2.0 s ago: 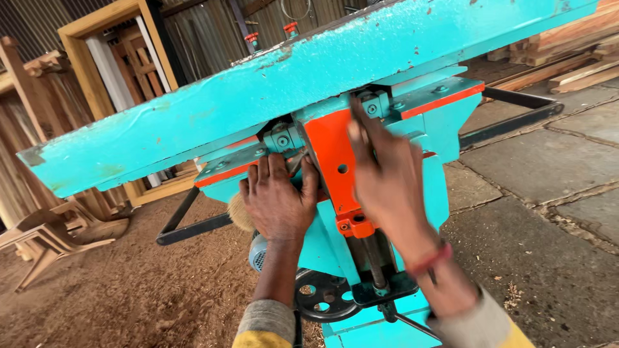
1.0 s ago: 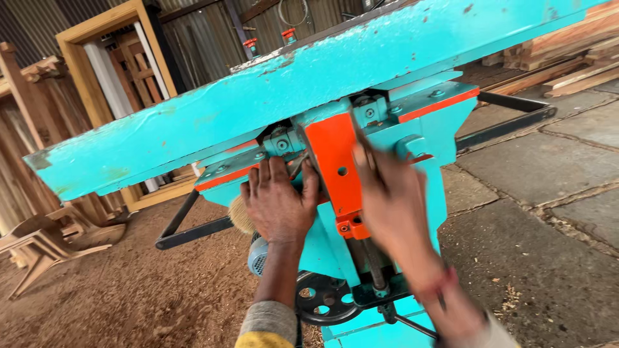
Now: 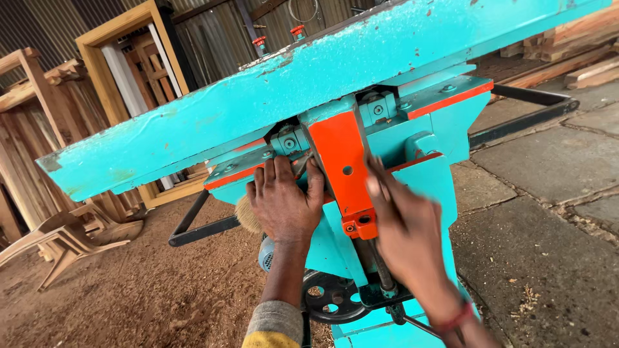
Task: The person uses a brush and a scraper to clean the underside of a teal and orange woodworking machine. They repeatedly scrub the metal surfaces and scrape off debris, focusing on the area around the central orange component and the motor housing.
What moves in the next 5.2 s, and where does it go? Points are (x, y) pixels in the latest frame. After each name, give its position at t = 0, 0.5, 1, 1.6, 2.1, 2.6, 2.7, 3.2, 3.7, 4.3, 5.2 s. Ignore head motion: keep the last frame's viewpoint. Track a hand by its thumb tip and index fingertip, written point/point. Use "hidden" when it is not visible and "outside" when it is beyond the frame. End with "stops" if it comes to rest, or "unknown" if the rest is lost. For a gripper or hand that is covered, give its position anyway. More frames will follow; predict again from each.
paintbrush with worn red handle: (255, 204) (252, 206) (250, 202) (251, 203) (247, 217) (296, 335) outside outside outside outside outside
folded reddish-brown sandpaper: (375, 174) (360, 120) (364, 173) (352, 136) (363, 175) (446, 282) (460, 300) outside outside outside outside
left hand: (310, 162)/(290, 174) (308, 164)/(288, 174) (303, 160)/(283, 168) (301, 162)/(281, 167) (299, 177)/(279, 181) (291, 261)/(272, 254) (292, 273)/(277, 268) outside outside outside outside
right hand: (367, 160)/(368, 137) (364, 145)/(361, 128) (360, 147)/(356, 128) (354, 151)/(354, 130) (356, 173)/(355, 153) (428, 257)/(426, 262) (456, 296)/(449, 299) outside outside outside outside

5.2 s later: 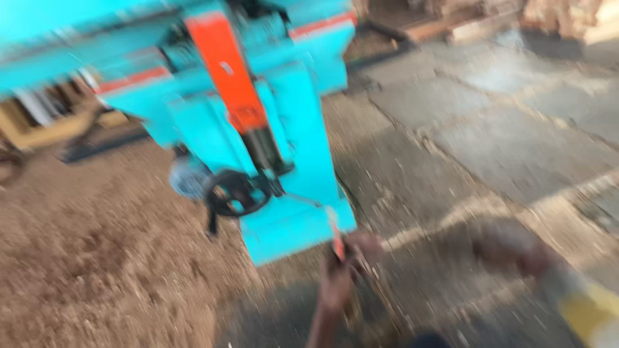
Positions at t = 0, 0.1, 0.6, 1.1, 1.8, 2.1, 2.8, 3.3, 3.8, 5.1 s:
paintbrush with worn red handle: (340, 253) (343, 264) (340, 253) (320, 242) (194, 121) (201, 102) (207, 99) (187, 130) (200, 143) (223, 129)
folded reddish-brown sandpaper: (363, 245) (372, 263) (357, 242) (338, 215) (196, 87) (202, 82) (211, 84) (198, 96) (308, 95) (254, 46)
dirty grey-brown rag: (498, 242) (475, 285) (388, 240) (357, 243) (302, 92) (295, 92) (318, 95) (319, 115) (317, 127) (307, 90)
left hand: (355, 258)/(359, 252) (363, 262)/(369, 254) (349, 242)/(347, 223) (319, 219)/(317, 207) (196, 92)/(180, 85) (208, 82)/(200, 78) (217, 87)/(208, 86) (204, 108)/(202, 101) (194, 109)/(214, 134) (224, 97)/(224, 105)
right hand: (475, 229)/(469, 219) (454, 248)/(450, 236) (401, 240)/(393, 215) (361, 251)/(357, 229) (243, 66)/(245, 39) (265, 114)/(263, 83) (323, 52)/(327, 44) (319, 72)/(316, 72) (306, 104)/(308, 88) (255, 75)/(254, 47)

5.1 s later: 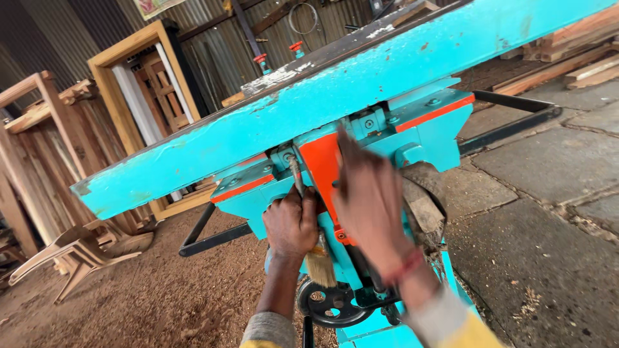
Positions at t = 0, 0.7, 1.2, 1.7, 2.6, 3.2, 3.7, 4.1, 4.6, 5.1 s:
folded reddish-brown sandpaper: (345, 143) (342, 139) (378, 183) (373, 175) (355, 188) (346, 139) (362, 179) (353, 148) (358, 186) (410, 176)
right hand: (347, 173)/(345, 144) (343, 172)/(342, 151) (373, 196)/(368, 175) (370, 180)/(366, 162) (356, 188)/(350, 159) (351, 157)/(347, 140) (352, 166)/(347, 145) (351, 153)/(353, 166) (351, 176)/(351, 174) (420, 184)/(410, 178)

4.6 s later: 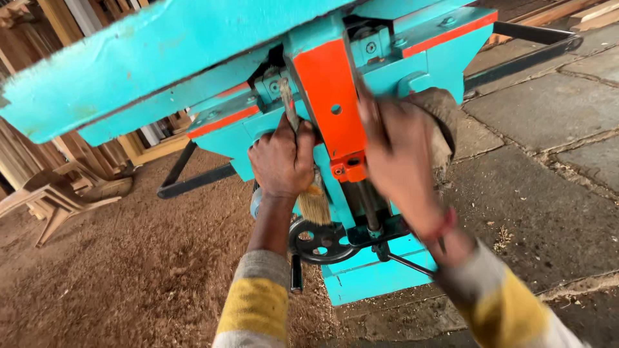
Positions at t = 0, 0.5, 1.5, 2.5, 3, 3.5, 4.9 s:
paintbrush with worn red handle: (303, 159) (306, 156) (304, 152) (307, 142) (313, 187) (315, 185) (309, 153)
folded reddish-brown sandpaper: (368, 106) (428, 100) (364, 100) (373, 97) hidden hidden (368, 83)
left hand: (306, 124)/(301, 126) (309, 121)/(306, 121) (305, 119)/(303, 117) (310, 112)/(297, 101) (313, 120)/(299, 115) (321, 118)/(314, 118) (314, 118)/(298, 106)
right hand: (361, 92)/(359, 93) (441, 108)/(427, 103) (358, 97)/(359, 74) (368, 109)/(373, 90) unknown

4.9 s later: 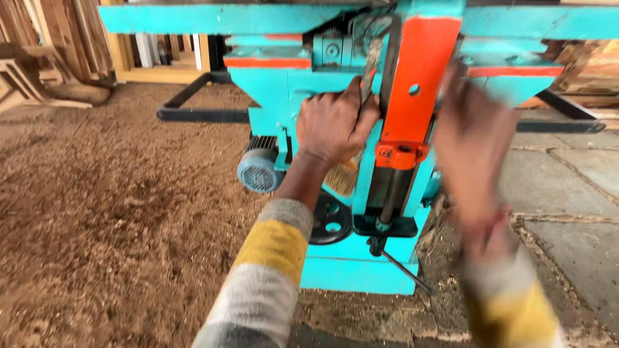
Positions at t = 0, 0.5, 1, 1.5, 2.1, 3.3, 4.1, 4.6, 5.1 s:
folded reddish-brown sandpaper: (452, 82) (450, 97) (468, 30) (442, 97) (452, 57) (470, 59) (462, 39) (450, 55) (462, 47)
left hand: (375, 99)/(361, 84) (377, 98)/(361, 85) (374, 101)/(358, 88) (371, 99)/(357, 88) (373, 97)/(359, 87) (368, 99)/(354, 90) (366, 98)/(352, 99) (365, 102)/(351, 92) (368, 104)/(357, 102)
right hand: (458, 63)/(458, 98) (455, 65)/(456, 109) (462, 38)/(457, 82) (434, 87)/(438, 102) (452, 47)/(446, 78) (454, 73)/(453, 46) (461, 50)/(471, 13) (438, 64)/(455, 33) (461, 57)/(476, 20)

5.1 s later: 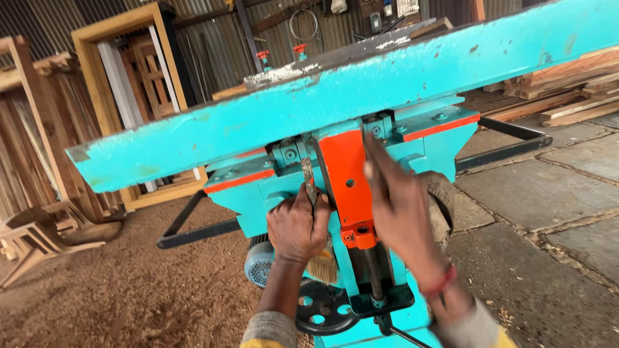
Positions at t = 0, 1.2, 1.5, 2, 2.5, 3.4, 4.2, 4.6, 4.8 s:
folded reddish-brown sandpaper: (368, 147) (369, 146) (363, 137) (376, 191) (363, 152) (371, 181) (359, 136) (360, 129) (370, 184)
left hand: (323, 196)/(316, 194) (323, 200)/(309, 187) (322, 201)/(313, 198) (322, 198)/(309, 187) (317, 201)/(308, 203) (315, 198)/(316, 203) stops
right hand: (370, 156)/(371, 125) (365, 154)/(365, 128) (359, 148)/(364, 123) (368, 191)/(368, 163) (361, 160)/(359, 142) (366, 179)/(362, 160) (361, 154)/(356, 148) (360, 151)/(354, 132) (364, 186)/(361, 165)

